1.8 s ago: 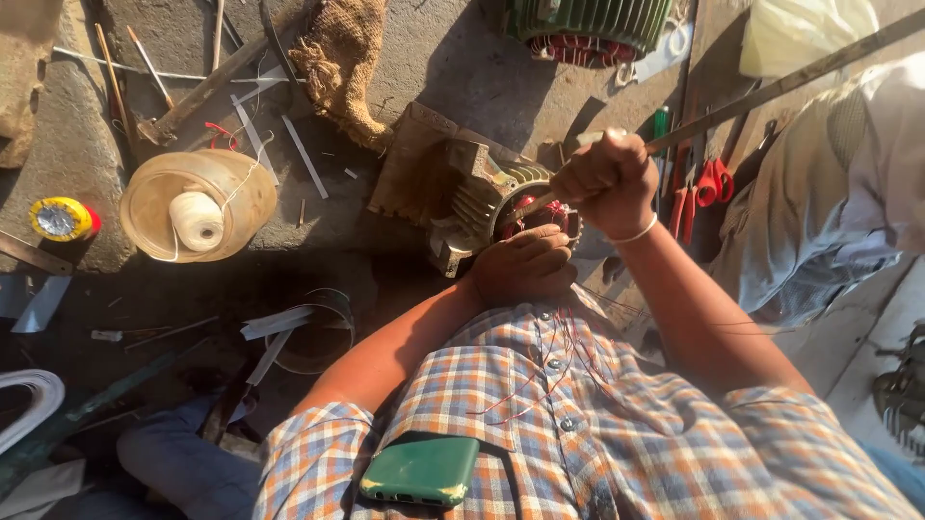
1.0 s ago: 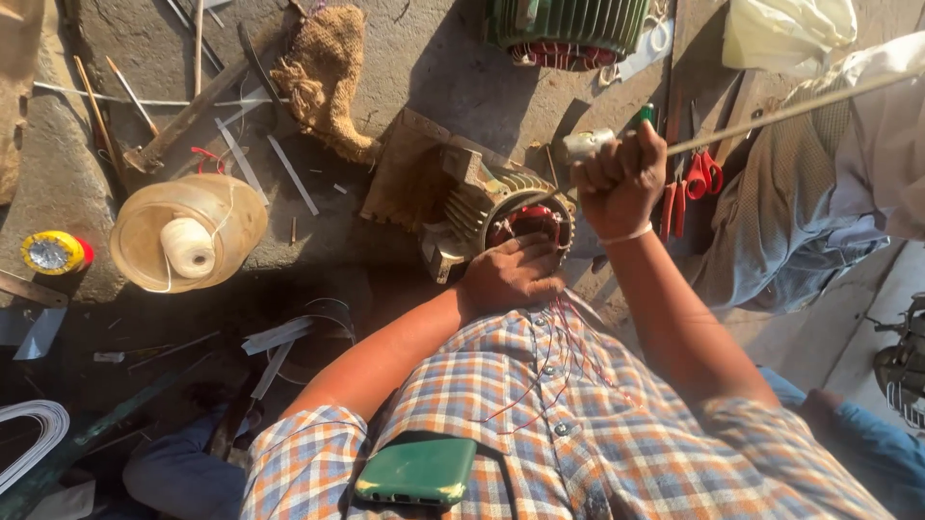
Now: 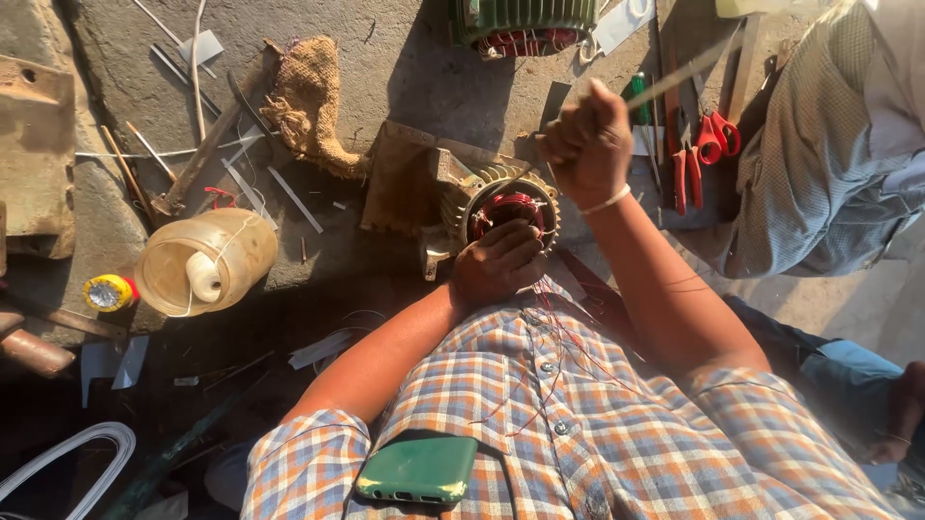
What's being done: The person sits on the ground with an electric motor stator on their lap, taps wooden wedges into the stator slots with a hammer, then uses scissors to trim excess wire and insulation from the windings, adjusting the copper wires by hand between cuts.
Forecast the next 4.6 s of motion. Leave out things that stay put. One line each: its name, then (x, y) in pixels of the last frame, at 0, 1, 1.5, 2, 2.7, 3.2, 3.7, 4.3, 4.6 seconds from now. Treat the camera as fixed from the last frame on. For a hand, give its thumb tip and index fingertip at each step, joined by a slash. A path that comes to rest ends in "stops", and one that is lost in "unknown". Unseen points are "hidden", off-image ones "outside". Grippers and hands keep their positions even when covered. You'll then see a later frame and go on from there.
small motor stator with copper windings: (494, 214) (490, 222) (479, 235) (485, 229) (487, 229) (487, 229) (483, 230) (486, 226) (487, 222)
long metal rod: (662, 84) (734, 343) (532, 491) (455, 479) (436, 477) (495, 437) (500, 433) (572, 407) (591, 414)
left hand: (537, 263)/(538, 261) (521, 254)/(531, 252) (544, 242)/(546, 232) (508, 238)/(517, 227) (513, 231)/(520, 225) (514, 227)/(523, 223) (518, 216)/(533, 212) (524, 206)/(537, 205) (522, 199)/(535, 200)
right hand: (599, 86)/(596, 136) (803, 362)/(720, 345) (499, 404)/(501, 393) (442, 335)/(449, 327) (429, 338)/(437, 333) (506, 346)/(469, 325) (507, 342)/(473, 330) (554, 318)/(515, 310) (559, 319)/(518, 312)

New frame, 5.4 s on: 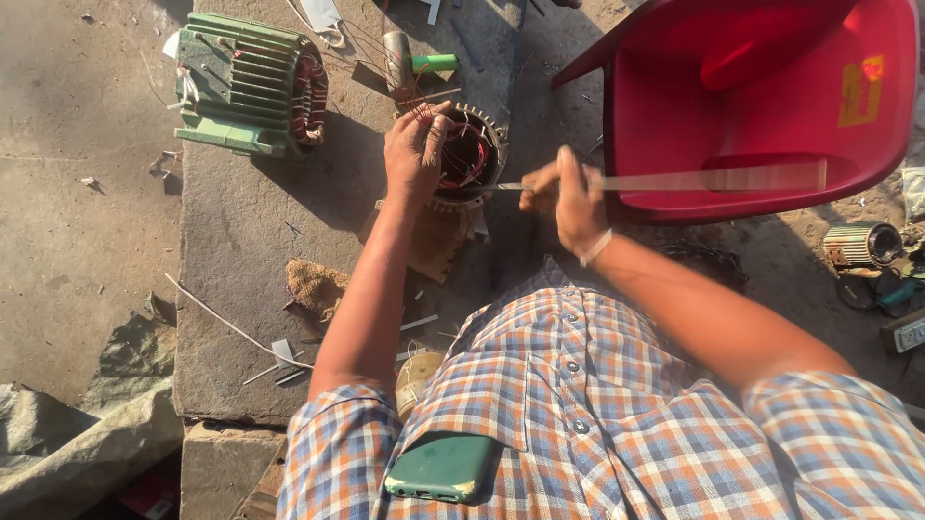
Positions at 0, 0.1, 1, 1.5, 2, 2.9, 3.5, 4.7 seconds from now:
long metal rod: (658, 182) (657, 131) (670, 114) (619, 80) (622, 161) (625, 28) outside outside
green-handled mallet: (410, 64) (410, 64) (410, 64) (410, 64) (410, 64) (410, 64) (410, 64) (463, 60)
left hand: (438, 119)/(445, 109) (439, 123)/(445, 109) (436, 121)/(446, 118) (441, 123)/(451, 120) (442, 122)/(451, 119) (435, 129)/(432, 116) (431, 129)/(424, 122) (457, 165)/(457, 162)
right hand: (568, 148)/(541, 184) (561, 122)/(538, 165) (551, 115)/(532, 159) (515, 103)/(502, 151) (497, 157)/(493, 181) (612, 10)/(586, 77) (499, 14)/outside (479, 72)/(462, 66)

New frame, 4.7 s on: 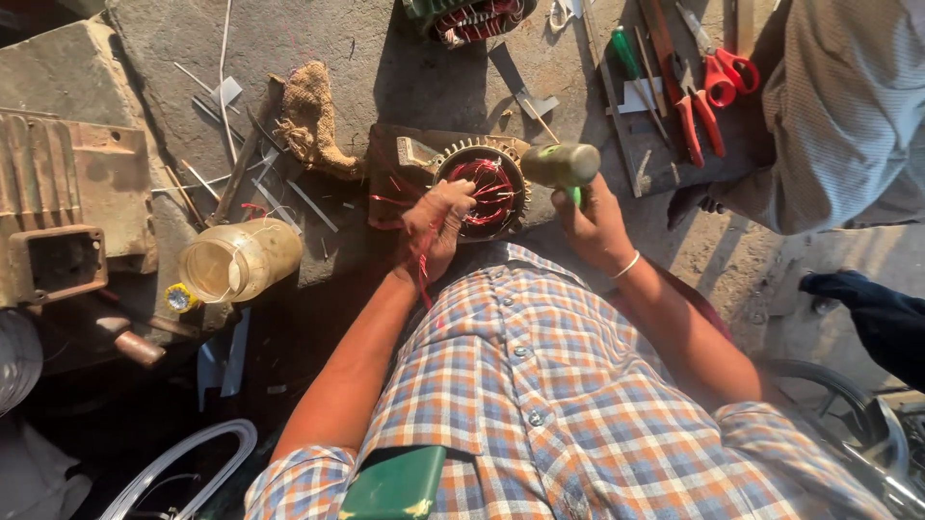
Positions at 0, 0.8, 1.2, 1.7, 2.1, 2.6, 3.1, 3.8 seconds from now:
green-handled mallet: (564, 169) (500, 131) (504, 98) (545, 165) (538, 147) (566, 137) (514, 255) (477, 240)
left hand: (465, 203)/(470, 201) (484, 225)/(494, 213) (482, 224)/(488, 215) (476, 225)/(479, 218) (470, 231)/(473, 221) (466, 230)/(471, 216) (506, 178)/(509, 169) (521, 158)/(518, 153)
right hand: (558, 189)/(560, 169) (505, 142)/(512, 140) (514, 126)/(515, 124) (542, 177)/(544, 173) (535, 170)/(537, 154) (558, 166)/(559, 166) (503, 275)/(512, 262) (468, 258)/(480, 242)

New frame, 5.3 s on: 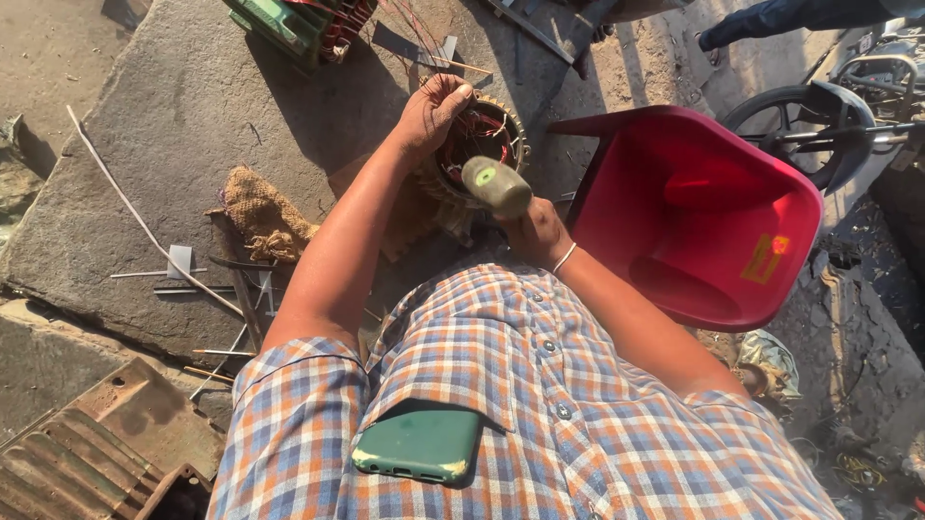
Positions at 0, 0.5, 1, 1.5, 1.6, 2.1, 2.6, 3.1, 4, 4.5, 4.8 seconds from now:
small motor stator with copper windings: (473, 150) (471, 153) (472, 153) (470, 152) (473, 153) (473, 152) (475, 153) (471, 150) (453, 148) (454, 141) (456, 137)
green-handled mallet: (499, 189) (567, 197) (565, 122) (542, 111) (560, 92) (513, 71) (544, 127) (558, 154) (514, 45) stops
left hand: (479, 76)/(481, 82) (466, 88)/(460, 88) (460, 92)/(458, 92) (453, 93)/(452, 92) (447, 95)/(446, 95) (436, 117)/(437, 115) (430, 116)/(433, 118) (425, 114)/(427, 116) (474, 193)/(474, 176) (468, 176)/(465, 182) (478, 177)/(468, 183)
right hand: (508, 210)/(502, 189) (543, 204)/(535, 201) (552, 152)/(546, 148) (534, 140)/(539, 122) (549, 127)/(552, 110) (519, 123)/(517, 100) (539, 159)/(538, 140) (545, 175)/(550, 167) (506, 170)/(492, 158) (496, 164)/(493, 158) (492, 166)/(497, 164)

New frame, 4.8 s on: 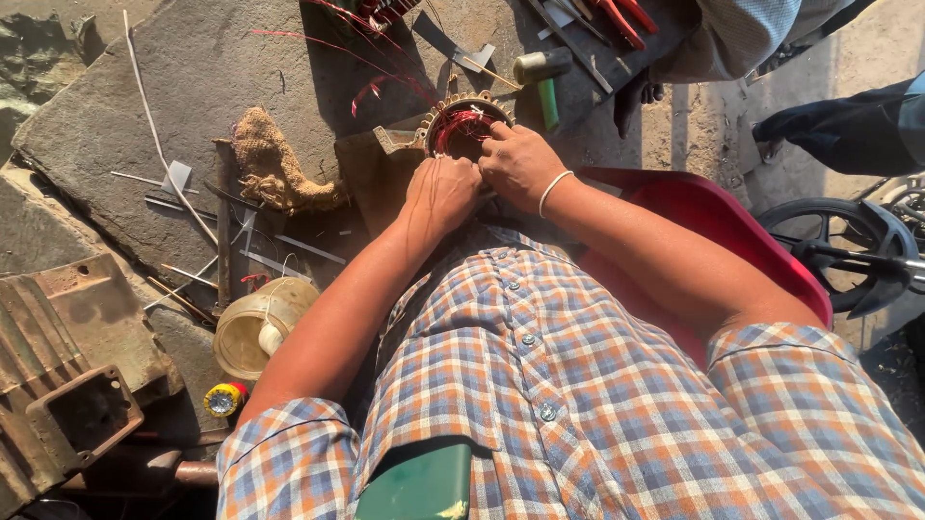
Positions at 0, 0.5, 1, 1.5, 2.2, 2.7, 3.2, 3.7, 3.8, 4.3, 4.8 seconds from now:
small motor stator with copper windings: (465, 140) (469, 146) (468, 146) (464, 151) (457, 156) (459, 158) (459, 152) (470, 148) stops
left hand: (477, 185)/(466, 187) (458, 190)/(472, 177) (430, 192)/(432, 171) (475, 182)/(452, 158) (422, 198)/(421, 182) (440, 152)/(431, 141) (250, 133)/(253, 130) (365, 202)/(368, 189) (398, 173)/(403, 155) (428, 128)/(429, 111) (453, 139)/(455, 128)
right hand: (491, 176)/(497, 176) (518, 134)/(503, 122) (532, 134)/(530, 140) (759, 91)/(733, 71) (593, 112)/(577, 132) (598, 169)/(584, 160) (483, 138)/(472, 110) (507, 55)/(500, 52) (486, 99)/(483, 84) (491, 117)/(504, 111) (479, 143)/(487, 120)

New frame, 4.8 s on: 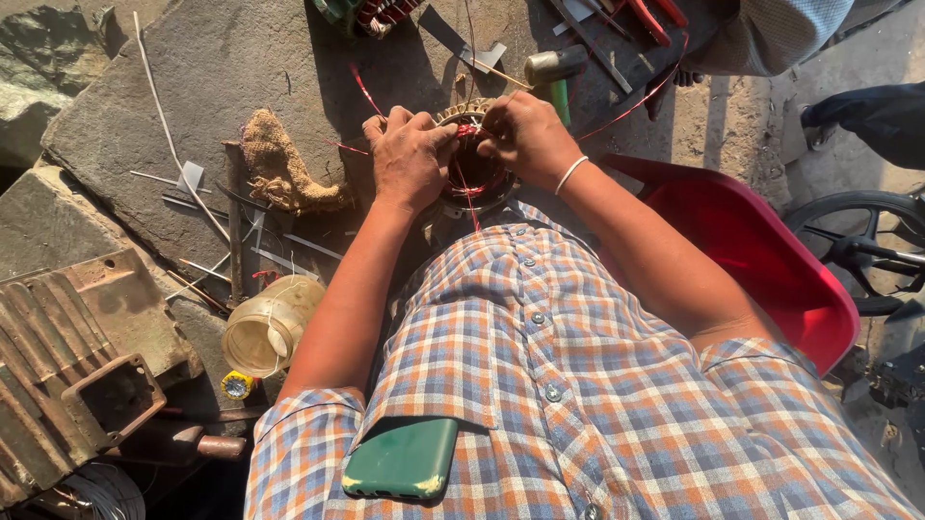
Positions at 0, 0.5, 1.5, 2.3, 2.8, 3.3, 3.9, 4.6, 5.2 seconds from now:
small motor stator with copper windings: (471, 159) (468, 157) (471, 155) (466, 140) (470, 157) stops
red-handled scissors: hidden hidden hidden hidden (623, 100) (566, 172) (538, 163) (546, 143) (572, 159)
left hand: (455, 145)/(457, 134) (458, 147)/(459, 133) (450, 178)/(452, 173) (176, 139)/(166, 132) (468, 155)/(475, 154) (466, 145)/(476, 128) (476, 147)/(471, 148) (470, 87)/(463, 87) (465, 141)/(465, 134)
right hand: (483, 149)/(491, 126) (482, 142)/(481, 124) (559, 123)/(555, 126) unknown

